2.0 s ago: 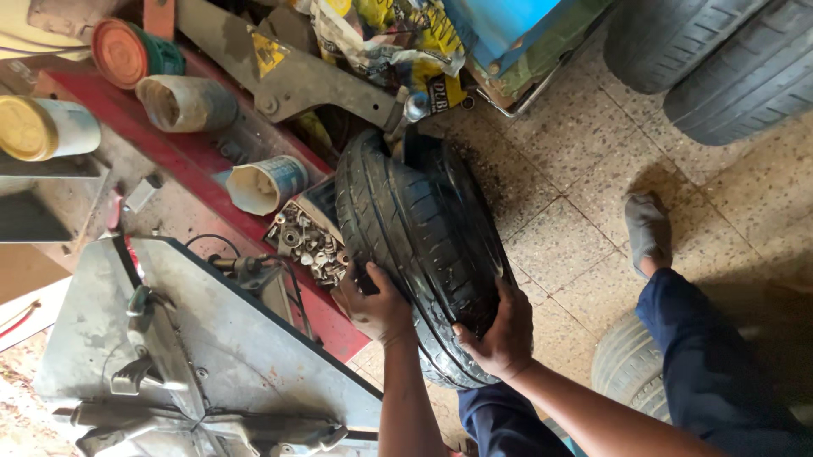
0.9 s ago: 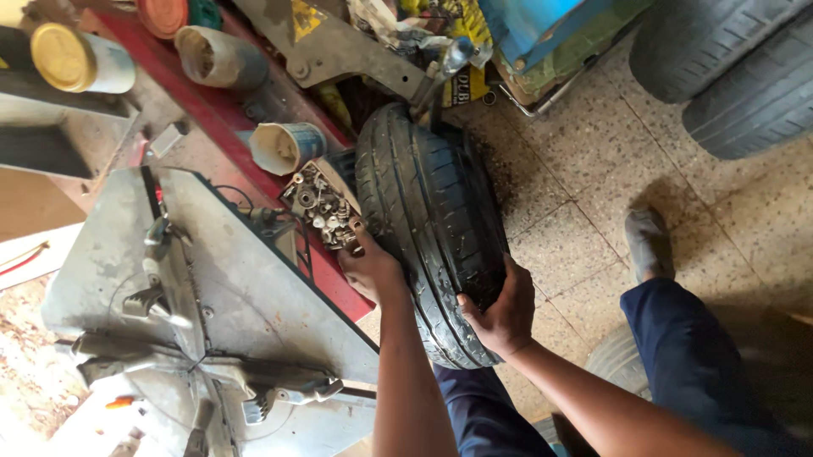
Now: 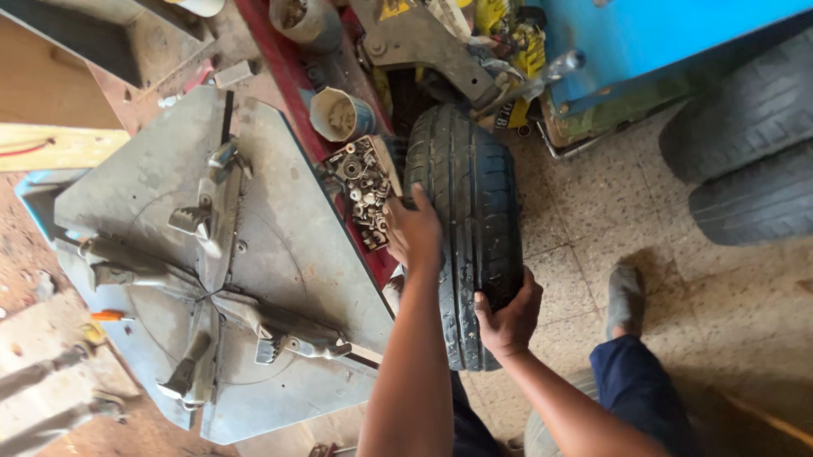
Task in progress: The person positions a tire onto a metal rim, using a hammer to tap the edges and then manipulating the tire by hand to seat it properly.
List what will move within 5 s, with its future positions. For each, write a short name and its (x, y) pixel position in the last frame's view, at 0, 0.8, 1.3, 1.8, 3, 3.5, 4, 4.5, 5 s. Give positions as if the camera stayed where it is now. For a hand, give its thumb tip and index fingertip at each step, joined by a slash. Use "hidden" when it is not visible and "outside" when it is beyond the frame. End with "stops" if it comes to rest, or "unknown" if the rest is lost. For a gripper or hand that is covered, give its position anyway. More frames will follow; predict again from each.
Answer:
black tire on metal rim: (465, 235) (427, 225) (424, 220) (432, 214) (439, 206) (417, 219) (429, 215) (453, 218) (465, 210)
dark-headed hammer with brown handle: hidden hidden hidden hidden hidden (395, 122) (386, 118) (575, 174) (633, 161)
left hand: (417, 186)/(394, 197) (449, 226)/(405, 237) (442, 229)/(406, 236) (445, 234)/(409, 242) (453, 236)/(415, 241) (452, 234)/(413, 239) (454, 231)/(414, 236) (436, 239)/(403, 247) (430, 236)/(397, 243)
right hand: (472, 295)/(525, 266) (489, 198)/(519, 202) (489, 199)/(520, 202) (490, 206)/(526, 204) (497, 211)/(533, 203) (411, 127)/(399, 119) (417, 131)/(411, 101) (596, 195)/(626, 185) (639, 170)/(662, 176)

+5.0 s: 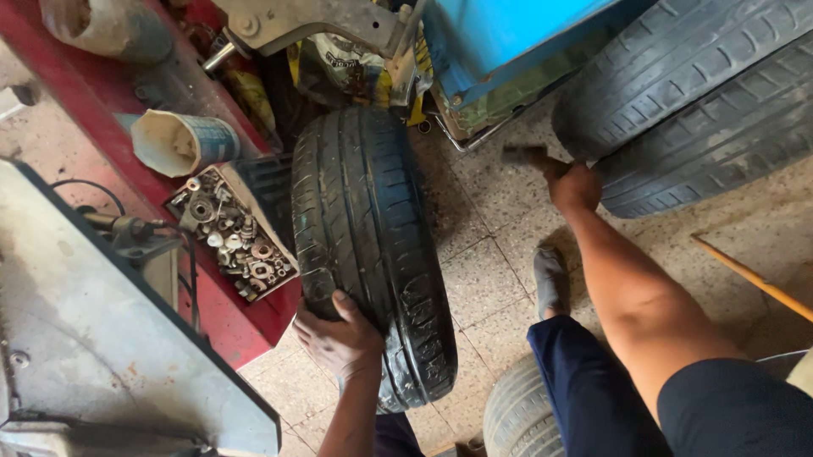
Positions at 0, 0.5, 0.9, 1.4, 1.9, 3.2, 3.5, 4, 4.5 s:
black tire on metal rim: (373, 254) (376, 253) (431, 255) (357, 241) stops
dark-headed hammer with brown handle: (544, 164) (487, 200) stops
left hand: (337, 290)/(302, 299) (338, 290)/(303, 304) (385, 308)/(354, 312) outside outside outside outside outside outside
right hand: (550, 169)/(571, 172) (522, 233)/(538, 235) (626, 406)/(656, 424) (527, 403)/(537, 387) (421, 445)/(444, 417) outside outside outside outside

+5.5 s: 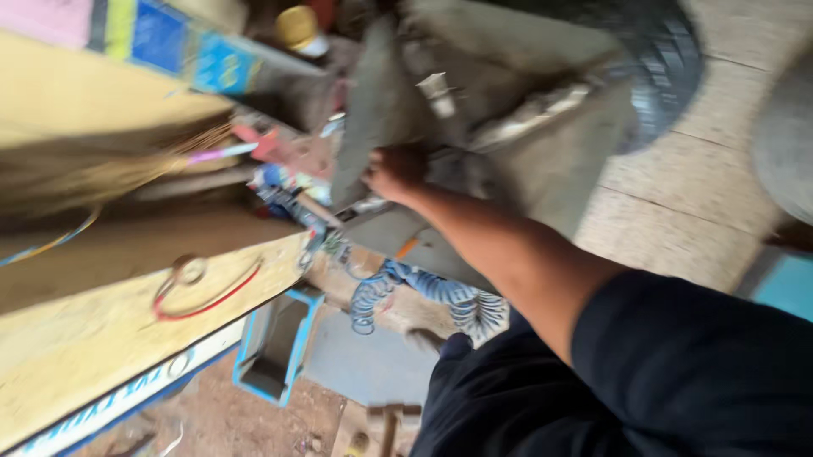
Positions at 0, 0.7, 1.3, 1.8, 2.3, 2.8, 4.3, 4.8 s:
black tire on metal rim: (654, 70) (654, 70) (654, 70) (654, 70) (654, 70) (654, 70) outside outside
sledge hammer with pale head and light wooden handle: (390, 429) hidden hidden outside hidden hidden outside outside
left hand: (356, 380)/(351, 383) (466, 448)/outside (637, 387)/(623, 404) (768, 323)/(744, 352) outside outside outside outside
right hand: (367, 172)/(383, 169) (714, 98)/(728, 113) outside outside outside outside outside outside

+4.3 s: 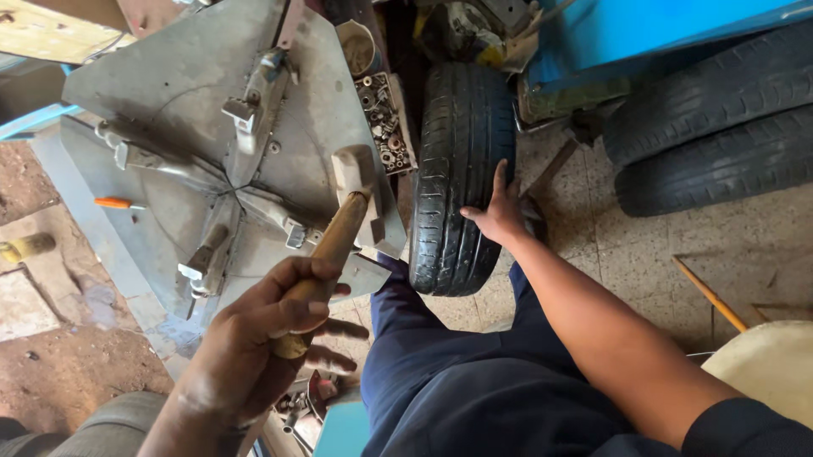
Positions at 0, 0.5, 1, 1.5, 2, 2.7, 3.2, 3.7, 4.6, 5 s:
black tire on metal rim: (462, 178) (456, 181) (462, 183) (469, 176) (468, 183) (473, 180) (477, 176) (475, 175) (479, 177) (474, 184)
sledge hammer with pale head and light wooden handle: (338, 239) (337, 264) (390, 281) (422, 280) (418, 306) (427, 291) (415, 269) (428, 215) (416, 151) (407, 147)
left hand: (317, 301)/(340, 269) (333, 306)/(353, 269) (391, 350)/(377, 292) (439, 349)/(415, 294) (439, 372)/(414, 322) (436, 341)/(432, 301) (434, 321)/(409, 283) (461, 240)/(442, 224) (436, 171)/(422, 160) (424, 158)/(423, 172)
right hand: (463, 214)/(509, 161) (462, 214)/(508, 161) (462, 215)/(507, 161) (488, 208)/(521, 169) (505, 206)/(488, 211) (574, 159)/(565, 171) (510, 182)/(535, 173) (515, 177)/(537, 170) (509, 183)/(533, 174) (502, 186)/(528, 177)

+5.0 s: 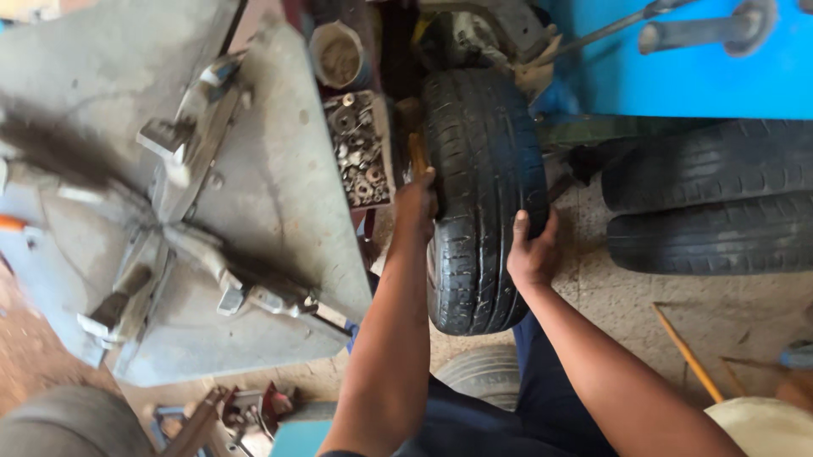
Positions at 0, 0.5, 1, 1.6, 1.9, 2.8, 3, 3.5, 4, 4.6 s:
black tire on metal rim: (485, 201) (451, 192) (449, 211) (426, 221) (429, 218) (445, 222) (442, 221) (433, 219) (450, 211) (431, 211)
metal bead breaker arm with lever handle: (527, 38) hidden hidden (545, 71) (537, 53) hidden hidden hidden hidden (547, 63)
left hand: (432, 167)/(430, 182) (438, 167)/(407, 188) (411, 164)/(399, 186) (414, 173)/(396, 192) (408, 170)/(392, 188) (425, 168)/(394, 148) (411, 153)/(399, 149) (371, 154)/(373, 169) (399, 163)/(386, 160) (395, 155)/(368, 163)
right hand: (518, 213)/(548, 202) (498, 213)/(541, 202) (501, 218)/(538, 208) (565, 44)/(559, 47) (547, 49)/(534, 58) (488, 282)/(530, 257) (490, 273)/(533, 251) (484, 268)/(529, 245) (526, 236)/(540, 218) (557, 66)/(550, 66)

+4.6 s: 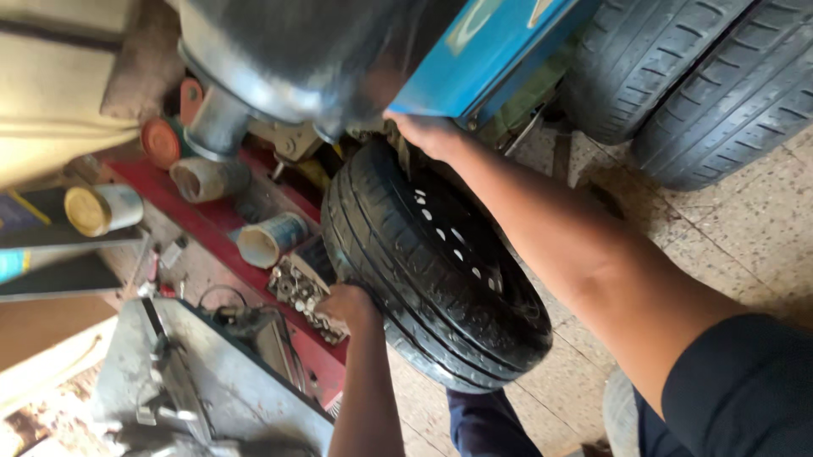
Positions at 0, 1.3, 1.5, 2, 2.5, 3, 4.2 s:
black tire on metal rim: (432, 267) (415, 252) stops
metal bead breaker arm with lever handle: (368, 127) (337, 112) (347, 116) (322, 113) (316, 119) (336, 120) (353, 123)
left hand: (329, 285)/(326, 298) (337, 274)/(328, 297) (343, 268)/(328, 294) (340, 269)/(326, 291) (338, 270)/(313, 292) stops
right hand: (387, 110)/(386, 112) (378, 87)/(382, 102) (387, 90)/(390, 101) (390, 96)/(392, 80) (396, 99)/(394, 91) (370, 91)/(371, 99) (372, 93)/(378, 111)

